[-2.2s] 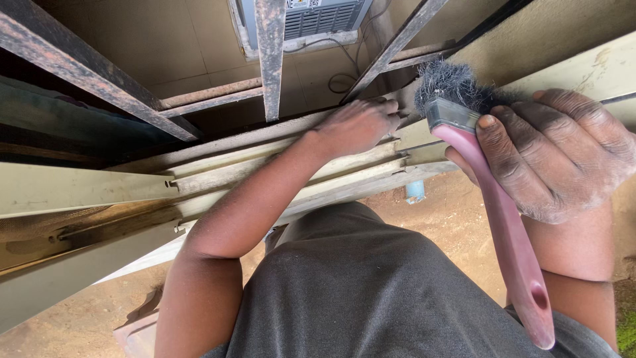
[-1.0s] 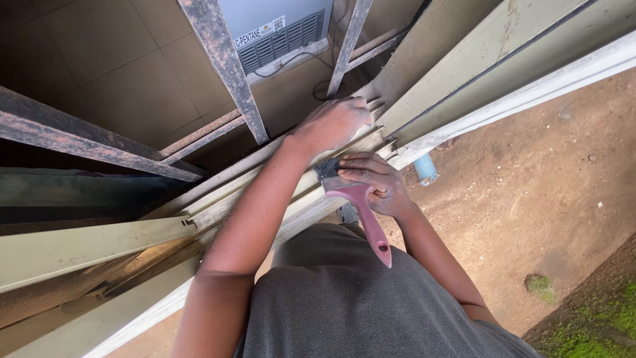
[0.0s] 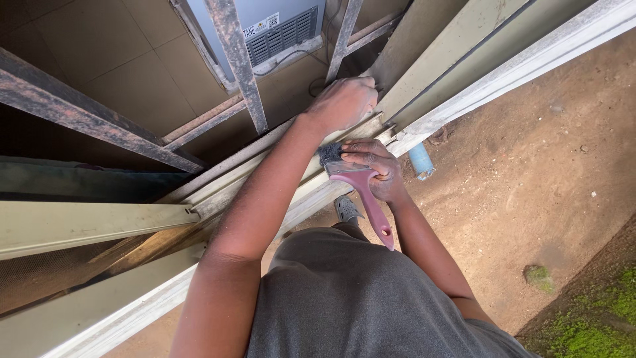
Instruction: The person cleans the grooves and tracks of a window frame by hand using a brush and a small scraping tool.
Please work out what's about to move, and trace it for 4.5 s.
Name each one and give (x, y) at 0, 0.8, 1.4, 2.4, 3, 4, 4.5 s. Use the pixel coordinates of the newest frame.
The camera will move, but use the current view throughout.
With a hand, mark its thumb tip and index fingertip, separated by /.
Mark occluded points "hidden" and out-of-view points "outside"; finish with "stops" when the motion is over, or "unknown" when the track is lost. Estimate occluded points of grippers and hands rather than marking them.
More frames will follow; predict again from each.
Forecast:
left hand: (369, 105)/(367, 108) (373, 88)/(376, 90) (341, 97)/(344, 101) (377, 76)/(378, 75) (371, 93)/(370, 95) (360, 89)/(364, 92) (375, 84)/(379, 84)

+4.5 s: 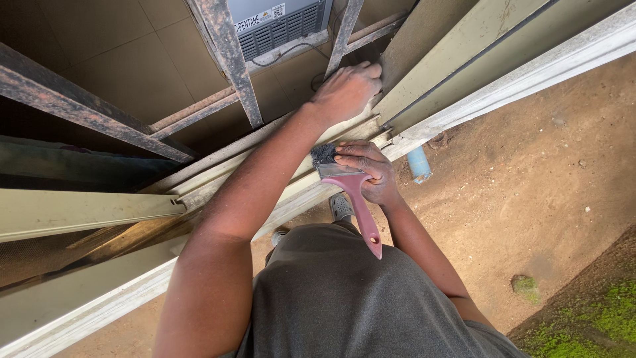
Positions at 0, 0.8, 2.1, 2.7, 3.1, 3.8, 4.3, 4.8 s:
left hand: (371, 89)/(375, 90) (361, 96)/(363, 96) (369, 76)/(373, 69) (358, 64)/(357, 63) (360, 69)/(362, 70) (360, 69)/(362, 65) (380, 71)/(372, 65) (375, 83)/(367, 78)

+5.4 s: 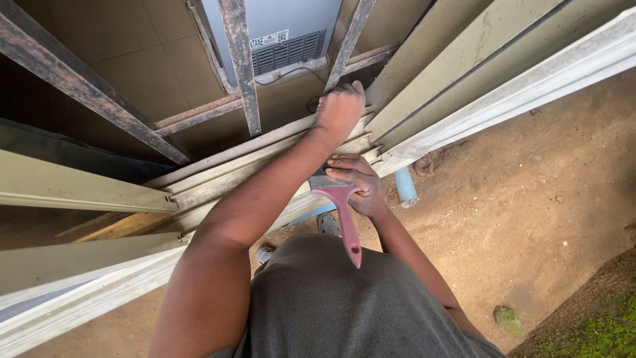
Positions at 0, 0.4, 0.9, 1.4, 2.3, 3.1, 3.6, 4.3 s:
pink-handled paintbrush: (340, 197) (340, 200) (345, 196) (345, 189) (293, 130) (239, 119) (237, 126) (227, 131)
small thin blue scraping tool: hidden hidden hidden (297, 116) hidden (330, 120) (324, 127) (316, 133)
left hand: (349, 99)/(351, 86) (350, 100)/(353, 87) (341, 104)/(346, 102) (300, 121)/(299, 114) (287, 160)/(284, 150) (251, 149)/(245, 142) (247, 155)/(241, 149) (244, 155)/(236, 148)
right hand: (327, 191)/(328, 172) (330, 190)/(328, 172) (334, 190)/(333, 170) (339, 183)/(334, 165) (316, 145)/(318, 131) (336, 120)/(333, 116) (331, 124)/(333, 123) (325, 128)/(323, 134)

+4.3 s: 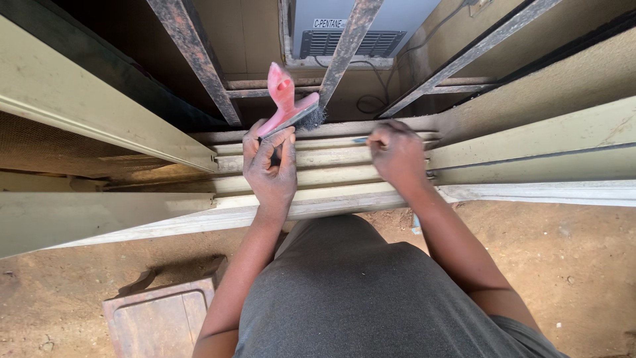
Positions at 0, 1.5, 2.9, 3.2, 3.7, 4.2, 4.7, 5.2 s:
pink-handled paintbrush: (287, 108) (284, 110) (258, 120) (257, 120) (257, 120) (258, 119) (257, 121) (264, 118)
small thin blue scraping tool: (365, 140) (384, 144) (293, 137) hidden hidden hidden hidden hidden
left hand: (293, 138)/(289, 128) (290, 139)/(286, 130) (253, 145)/(247, 138) (252, 144)/(248, 136) (253, 145)/(248, 136) (251, 145)/(245, 136) (254, 146)/(250, 138) (258, 145)/(254, 138)
right hand: (374, 139)/(371, 144) (392, 143)/(384, 140) (294, 142)/(293, 138) (291, 146)/(284, 144) (296, 146)/(288, 145) (304, 151)/(295, 150) (292, 149)/(284, 148) (297, 150)/(288, 148)

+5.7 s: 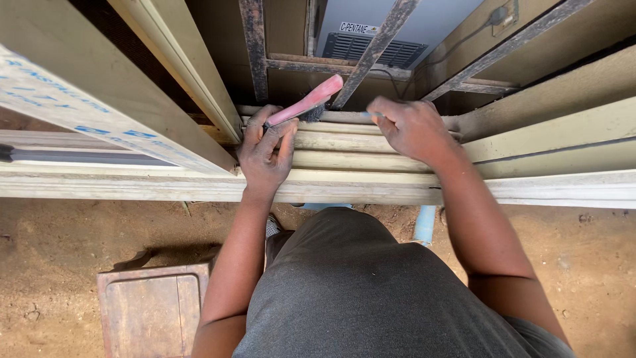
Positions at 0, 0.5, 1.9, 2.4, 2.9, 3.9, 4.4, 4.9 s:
pink-handled paintbrush: (306, 103) (322, 113) (361, 113) (364, 120) (386, 125) (423, 129) (423, 128) (429, 100)
small thin blue scraping tool: (372, 114) hidden hidden hidden (405, 133) (393, 160) (395, 159) (400, 154)
left hand: (297, 126)/(294, 119) (297, 134)/(298, 127) (264, 122)/(259, 104) (329, 127)/(332, 111) (360, 129)/(366, 111) (401, 125)/(404, 109) (414, 133)/(401, 122) (423, 113)/(403, 103)
right hand: (379, 116)/(371, 109) (314, 133)/(312, 116) (383, 130)/(375, 129) (388, 124)/(385, 125) (387, 149)/(400, 150) (381, 178)/(391, 174) (384, 175)/(395, 173) (389, 173)/(401, 170)

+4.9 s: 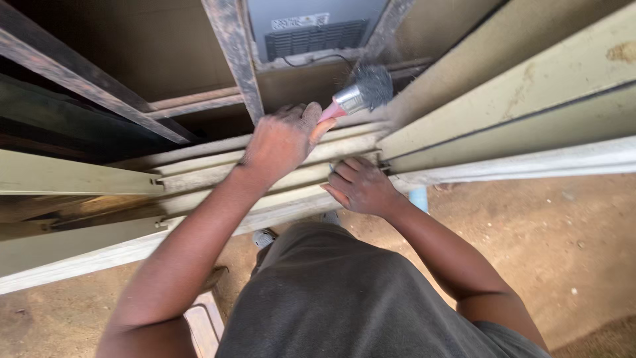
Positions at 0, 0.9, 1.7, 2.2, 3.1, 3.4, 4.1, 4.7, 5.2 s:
pink-handled paintbrush: (334, 109) (293, 142) (305, 137) (350, 137) (380, 108) (362, 123) (359, 116) (355, 124) (345, 125)
left hand: (331, 126)/(311, 119) (276, 155)/(263, 149) (292, 145)/(278, 147) (335, 141)/(323, 140) (369, 119)/(352, 117) (343, 134)/(341, 128) (334, 132)/(335, 115) (326, 130)/(329, 122) (352, 126)/(330, 126)

